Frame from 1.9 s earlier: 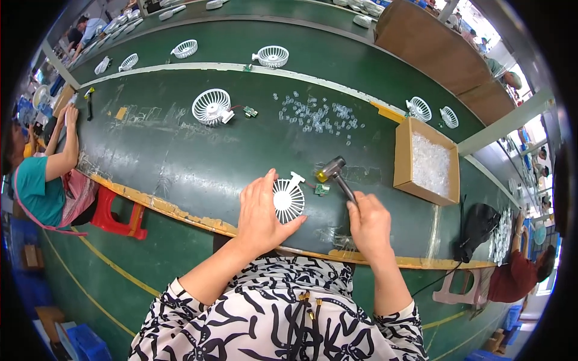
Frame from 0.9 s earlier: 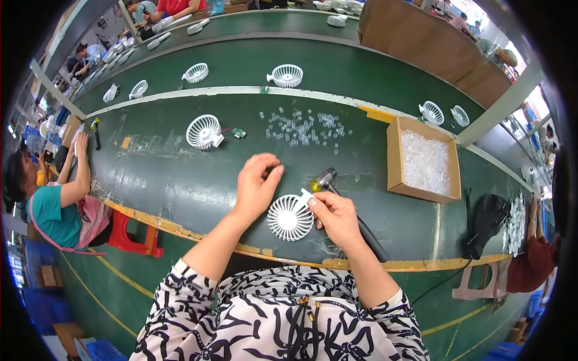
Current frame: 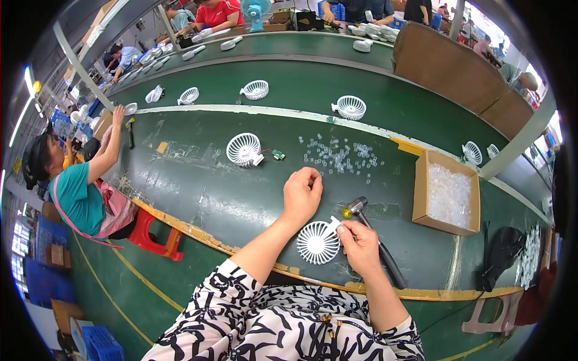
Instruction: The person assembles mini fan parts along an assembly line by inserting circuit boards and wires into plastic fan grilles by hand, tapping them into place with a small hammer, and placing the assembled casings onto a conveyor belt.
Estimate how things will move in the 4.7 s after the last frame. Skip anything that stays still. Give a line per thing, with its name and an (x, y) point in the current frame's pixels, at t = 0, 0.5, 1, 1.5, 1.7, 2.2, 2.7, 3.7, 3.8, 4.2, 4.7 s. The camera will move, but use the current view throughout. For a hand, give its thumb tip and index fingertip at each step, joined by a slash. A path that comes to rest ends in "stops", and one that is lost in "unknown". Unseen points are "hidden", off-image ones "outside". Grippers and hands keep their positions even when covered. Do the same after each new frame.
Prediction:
white round fan grille with circuit board: (318, 242) (323, 235) (324, 257) (316, 265) (312, 269) (313, 270) (305, 262) (321, 101) stops
white round fan grille with circuit board: (189, 96) (189, 96) (189, 96) (189, 96) (189, 96) (189, 96) (189, 96) (189, 96) (189, 96) (291, 89) (324, 93)
left hand: (319, 178)/(316, 178) (299, 217)/(303, 211) (294, 205)/(296, 199) (294, 223)/(298, 218) (297, 232)/(302, 227) (304, 243)/(309, 238) (302, 233)/(307, 237) (285, 108)/(283, 95) (274, 107)/(270, 93) (267, 107)/(264, 100) (287, 104)/(281, 92)
right hand: (339, 230)/(338, 228) (341, 217)/(336, 218) (336, 237)/(330, 236) (329, 238)/(321, 240) (323, 241)/(316, 243) (321, 243)/(316, 245) (321, 239)/(319, 241) (315, 212)/(317, 213) (313, 213)/(316, 213) (311, 210)/(313, 212) (315, 206)/(315, 208)

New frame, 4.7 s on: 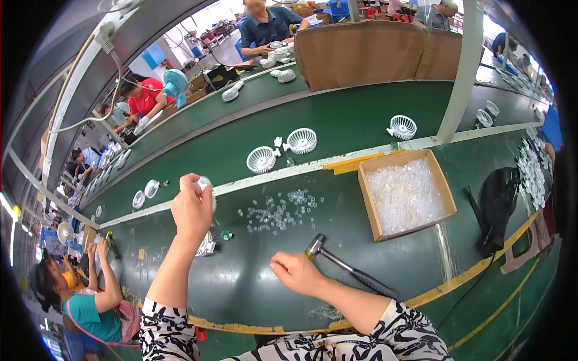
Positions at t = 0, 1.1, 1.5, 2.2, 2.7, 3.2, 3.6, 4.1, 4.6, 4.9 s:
small hammer with yellow tip and black handle: (352, 271) (352, 271) (352, 271) (352, 271) (352, 271) (352, 271) (352, 271) (352, 271) (352, 271) (353, 259)
white round fan grille with circuit board: (204, 191) (245, 310) (245, 303) (243, 298) (241, 294) (246, 294) (262, 309) (273, 332) (286, 321) (269, 308)
left hand: (208, 188)/(198, 180) (244, 326)/(247, 314) (268, 319)/(262, 305) (266, 313)/(256, 296) (263, 307)/(250, 289) (265, 310)/(257, 300) (264, 313)/(259, 303) (264, 307)/(272, 307) (290, 288)/(292, 297) (284, 274)/(276, 269)
right hand: (272, 266)/(274, 266) (283, 283)/(283, 286) (277, 309)/(279, 302) (286, 305)/(286, 301) (277, 310)/(273, 307) (277, 311)/(275, 309) (272, 314)/(269, 311) (283, 311)/(283, 308) (306, 289)/(307, 286) (350, 258)/(355, 254)

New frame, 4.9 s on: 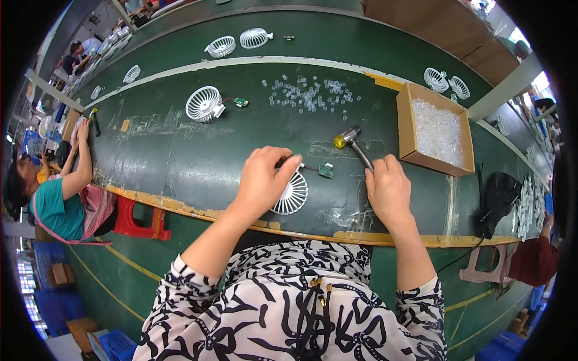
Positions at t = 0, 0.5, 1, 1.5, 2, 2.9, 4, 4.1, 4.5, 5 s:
small hammer with yellow tip and black handle: (374, 171) (332, 191) (338, 192) (367, 170) stops
white round fan grille with circuit board: (285, 191) (282, 191) (279, 193) (280, 193) (285, 163) (289, 166) (285, 183) (286, 185) (287, 188) (301, 183)
white round fan grille with circuit board: (254, 38) (254, 38) (254, 38) (254, 38) (254, 38) (348, 31) (206, 96) stops
left hand: (299, 162)/(289, 155) (304, 207)/(268, 160) (301, 210)/(267, 163) (300, 217)/(269, 165) (265, 110)/(261, 95) (350, 48)/(330, 26) (247, 145)/(244, 134) (255, 155)/(251, 143) (263, 151)/(262, 146) (266, 158)/(272, 151)
right hand: (370, 171)/(377, 168) (330, 197)/(329, 185) (334, 198)/(333, 180) (294, 172)/(296, 174) (285, 158)/(286, 155) (279, 169)/(285, 168) (293, 165)/(291, 164) (293, 166)/(291, 165) (291, 166)/(289, 167) (297, 155)/(292, 160)

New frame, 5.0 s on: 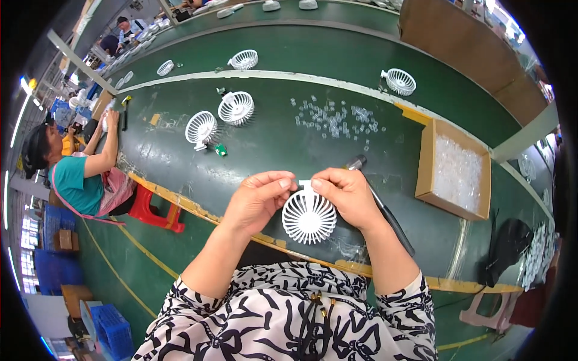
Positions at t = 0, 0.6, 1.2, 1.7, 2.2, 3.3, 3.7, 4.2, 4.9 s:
white round fan grille with circuit board: (309, 217) (316, 223) (304, 216) (295, 162) (400, 83) stops
white round fan grille with circuit board: (236, 107) (236, 107) (236, 107) (236, 107) (236, 107) (285, 183) (291, 185) (289, 182) (287, 239)
left hand: (284, 182)/(291, 175) (290, 194)/(294, 187) (295, 186)/(301, 190) (277, 139)/(280, 146) (336, 85)/(333, 67) (302, 174)/(298, 153) (280, 216)/(286, 195) (300, 211)/(302, 188) (295, 204)/(301, 209)
right hand: (313, 184)/(309, 187) (309, 189)/(305, 195) (309, 192)/(308, 192) (310, 184)/(313, 172) unknown

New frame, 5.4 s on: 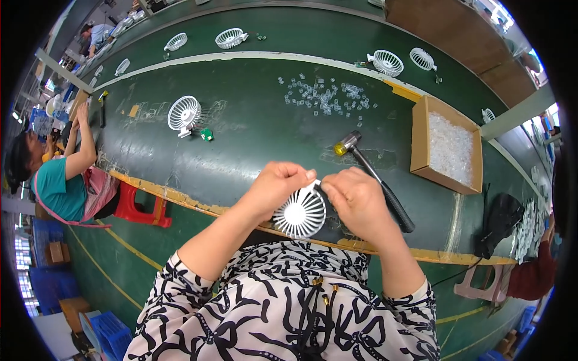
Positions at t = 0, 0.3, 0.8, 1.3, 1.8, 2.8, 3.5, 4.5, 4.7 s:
small hammer with yellow tip and black handle: (377, 179) (376, 176) (351, 185) (360, 188) (384, 181) stops
white round fan grille with circuit board: (299, 212) (299, 186) (298, 178) (294, 181) (310, 183) (327, 188) (334, 204) (318, 199) (311, 188)
left hand: (313, 171)/(311, 184) (319, 164)/(305, 154) (313, 201)/(282, 149) (311, 204)/(280, 150) (304, 176)/(293, 148) (297, 151)/(299, 148) (306, 172)/(309, 168) (309, 165)/(313, 175) (300, 153)/(305, 162)
right hand: (328, 186)/(330, 181) (369, 176)/(376, 172) (344, 183)/(346, 166) (353, 188)/(354, 169) (331, 167)/(326, 171) (333, 163)/(327, 165) (327, 173)/(319, 176) (322, 173)/(321, 173) (317, 160)/(318, 163)

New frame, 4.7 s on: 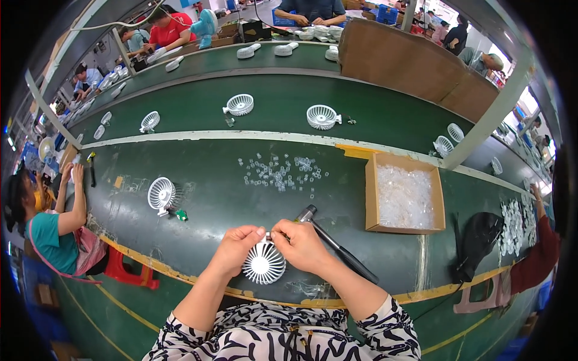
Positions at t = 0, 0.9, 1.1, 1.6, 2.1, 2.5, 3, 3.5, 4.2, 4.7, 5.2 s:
white round fan grille with circuit board: (264, 263) (320, 115) stops
white round fan grille with circuit board: (322, 116) (322, 116) (363, 111) (309, 131) (245, 244) (233, 258) (231, 248) (233, 249) (241, 298) (258, 292) (255, 257)
left hand: (261, 227)/(266, 235) (335, 137)/(341, 119) (352, 143)/(355, 127) (295, 165)/(286, 156) (240, 265)/(239, 252) (260, 264)/(257, 243) (253, 257)/(247, 234) (251, 260)/(249, 243) (248, 262)/(254, 262) (272, 252)/(273, 260) (273, 262)/(251, 225)
right hand: (275, 233)/(277, 235) (264, 248)/(264, 244) (270, 252)/(270, 251) (275, 229)/(274, 211) (281, 217)/(277, 208) (271, 246)/(274, 242) (260, 258)/(258, 258) (258, 261)/(256, 262) (268, 267)/(267, 265) (292, 254)/(294, 250) (322, 246)/(329, 239)

